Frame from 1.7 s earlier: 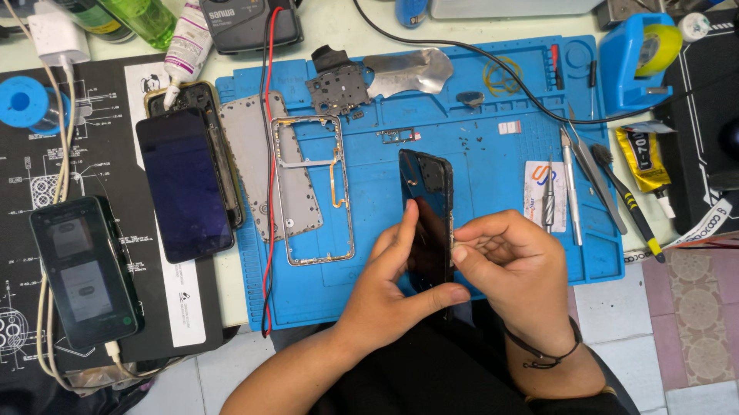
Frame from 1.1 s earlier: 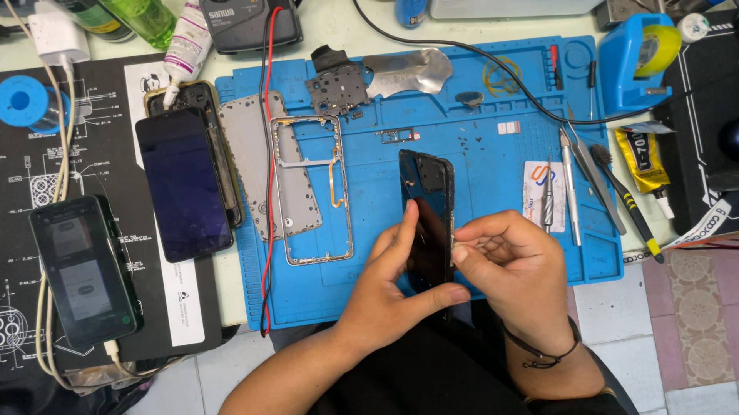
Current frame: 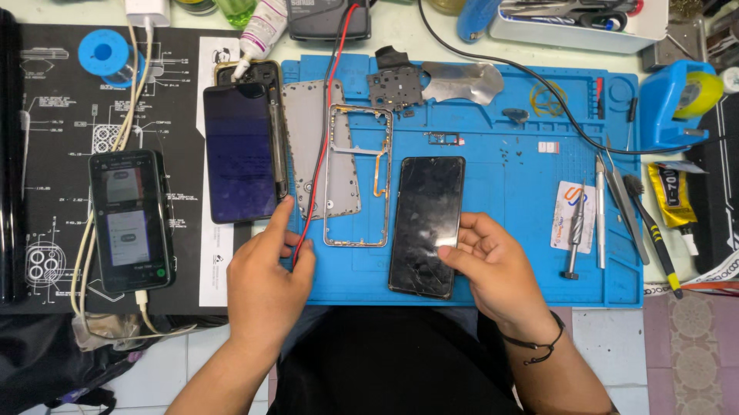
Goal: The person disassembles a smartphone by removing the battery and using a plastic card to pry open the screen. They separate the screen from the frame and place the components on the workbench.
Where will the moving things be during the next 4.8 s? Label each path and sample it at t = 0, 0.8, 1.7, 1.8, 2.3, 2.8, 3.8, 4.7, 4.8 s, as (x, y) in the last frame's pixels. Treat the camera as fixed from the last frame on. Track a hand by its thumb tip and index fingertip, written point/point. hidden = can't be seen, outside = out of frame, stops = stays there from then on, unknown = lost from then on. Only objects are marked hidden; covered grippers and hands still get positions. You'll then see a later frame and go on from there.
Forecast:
black smartphone with cracked screen: (426, 227) (395, 203) (386, 217) (380, 216) (362, 207) (414, 199) (412, 237) (399, 228) (397, 227)
thin silver phone frame: (358, 176) (323, 184) (313, 179) (313, 171) (312, 150) stops
red and black multimeter leads: (322, 156) (314, 157) (308, 159) stops
left hand: (310, 246)/(289, 198) (303, 244)/(284, 214) (295, 249)/(278, 216) (297, 248)/(283, 215) (301, 250)/(287, 220) (419, 277)/(387, 200) (399, 265)/(424, 234) (375, 242)/(410, 218) (376, 241)/(405, 213)
right hand: (445, 249)/(441, 218) (417, 219)/(408, 194) (408, 219)/(394, 203) (403, 217)/(389, 201) (387, 211)/(376, 196) (413, 255)/(430, 211) (441, 230)/(448, 219) (423, 253)/(432, 220) (425, 245)/(430, 219)

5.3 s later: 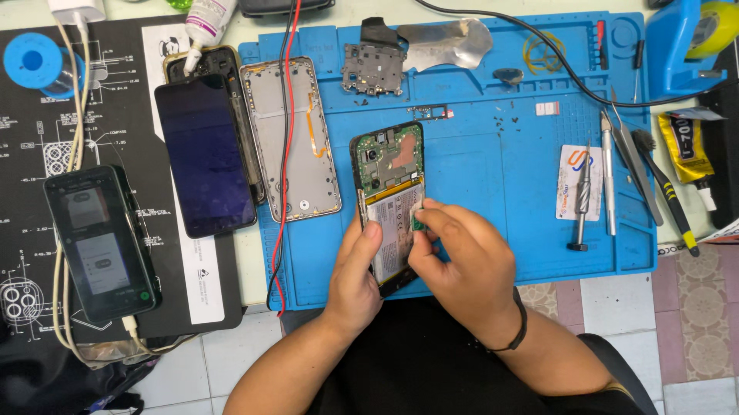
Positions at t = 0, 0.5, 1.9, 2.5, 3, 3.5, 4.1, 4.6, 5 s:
black smartphone with cracked screen: (390, 207) (388, 204) (396, 210) (398, 214) (401, 222) (400, 219) (399, 220) (396, 213) (394, 211)
silver phone battery with yellow edges: (394, 232) (394, 228) (400, 233) (402, 237) (403, 248) (407, 245) (405, 247) (402, 237) (405, 233)
left hand: (372, 222)/(398, 189) (374, 219)/(390, 178) (380, 220)/(407, 189) (402, 244)/(410, 199) (392, 241)/(408, 207) (399, 242)/(409, 212) (397, 242)/(409, 215) (394, 233)/(404, 208) (399, 237)/(406, 210)
right hand: (420, 228)/(423, 210) (424, 226)/(427, 199) (436, 221)/(444, 230) (429, 223)/(449, 191) (459, 230)/(461, 207) (471, 238)/(477, 217) (474, 244)/(464, 228) (449, 259)/(450, 245) (440, 256)/(457, 216)

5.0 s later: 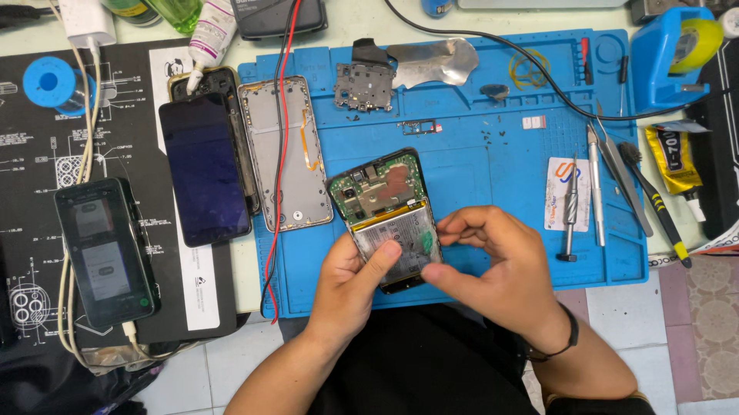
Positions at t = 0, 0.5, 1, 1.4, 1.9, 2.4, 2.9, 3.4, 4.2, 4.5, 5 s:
black smartphone with cracked screen: (386, 221) (385, 221) (411, 294) (416, 279) (425, 272) (426, 312) (427, 327) (401, 341) (331, 300) (311, 299) (317, 301)
silver phone battery with yellow edges: (396, 243) (400, 239) (427, 286) (425, 271) (430, 251) (430, 286) (433, 308) (451, 346) (480, 255) (364, 150) (313, 130)
left hand: (390, 247)/(397, 221) (378, 247)/(388, 217) (412, 297)/(441, 224) (411, 247)/(440, 216) (401, 259)/(406, 197) (418, 305)/(419, 223) (422, 331)/(423, 254) (384, 317)/(394, 259) (285, 257)/(298, 202) (257, 261)/(274, 201) (261, 263)/(280, 200)
right hand: (429, 266)/(446, 227) (448, 239)/(447, 228) (430, 266)/(418, 244) (461, 210)/(467, 190) (412, 293)/(442, 295) (422, 344)/(444, 333) (424, 364)/(439, 352) (474, 367)/(503, 370) (503, 235)/(485, 219) (380, 133)/(373, 119) (321, 113)/(324, 94)

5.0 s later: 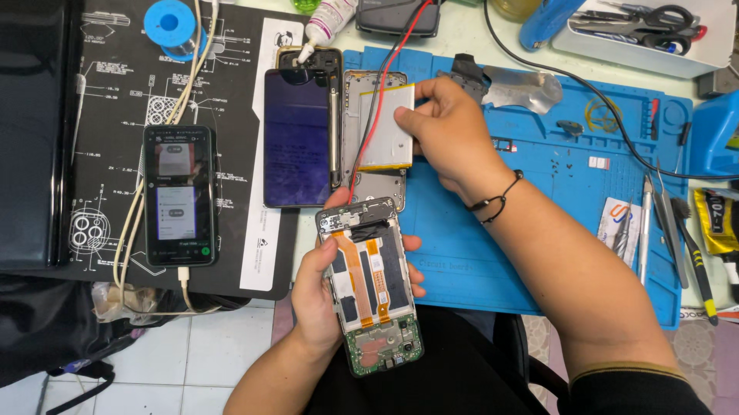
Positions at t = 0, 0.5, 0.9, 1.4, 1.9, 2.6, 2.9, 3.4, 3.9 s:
black smartphone with cracked screen: (369, 286) (378, 288) (393, 292) (397, 296) (439, 280) (439, 281) (441, 282) (426, 289) (426, 292)
left hand: (328, 238)/(349, 184) (344, 238)/(362, 189) (365, 240)/(382, 192) (372, 240)/(396, 198) (429, 220)/(452, 193) (429, 214)/(452, 189) (437, 224)/(444, 192) (420, 224)/(448, 203) (424, 227)/(444, 202)
right hand: (398, 113)/(402, 96) (388, 118)/(401, 99) (398, 241)/(390, 208) (413, 261)/(406, 240) (444, 244)/(445, 231) (454, 243)/(459, 229) (458, 238)/(464, 227) (477, 231)/(481, 222) (448, 249)/(459, 227)

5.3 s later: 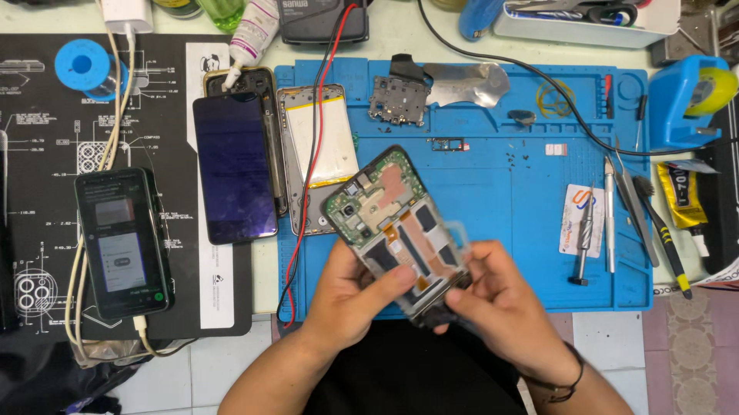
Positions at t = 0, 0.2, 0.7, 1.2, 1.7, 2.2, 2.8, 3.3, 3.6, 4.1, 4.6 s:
black smartphone with cracked screen: (398, 236) (400, 248) (427, 275) (433, 279) (422, 275) (386, 249) (390, 255) (367, 243) (365, 239) (395, 229) (400, 233)
left hand: (404, 267)/(402, 216) (407, 266)/(412, 227) (421, 296)/(437, 243) (430, 301)/(446, 249) (397, 258)/(434, 228) (339, 224)/(410, 219) (345, 246)/(407, 224) (310, 239)/(400, 213) (311, 241)/(385, 201) (410, 259)/(348, 178) (426, 262)/(342, 181)
right hand: (454, 294)/(453, 257) (446, 293)/(457, 259) (433, 278)/(442, 255) (441, 276)/(455, 268) (427, 259)/(432, 247) (433, 346)/(437, 330) (449, 371)/(446, 357) (481, 337)/(475, 288) (436, 326)/(430, 281) (440, 314)/(440, 270) (458, 310)/(445, 272)

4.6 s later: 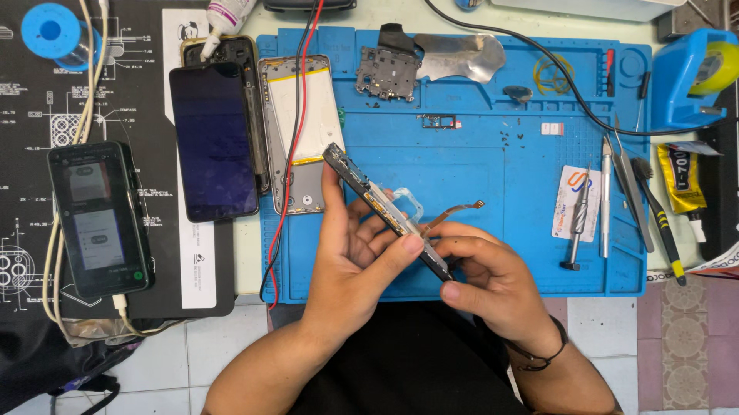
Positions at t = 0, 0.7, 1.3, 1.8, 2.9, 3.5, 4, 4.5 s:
black smartphone with cracked screen: (387, 213) (390, 214) (393, 211) (391, 211) (381, 214) (385, 219) (388, 221) (386, 229)
left hand: (411, 243)/(327, 159) (414, 244)/(333, 156) (417, 271)/(341, 159) (418, 272)/(343, 160) (396, 250)/(337, 169) (392, 251)/(312, 153) (377, 230)/(326, 149) (347, 212)/(326, 163)

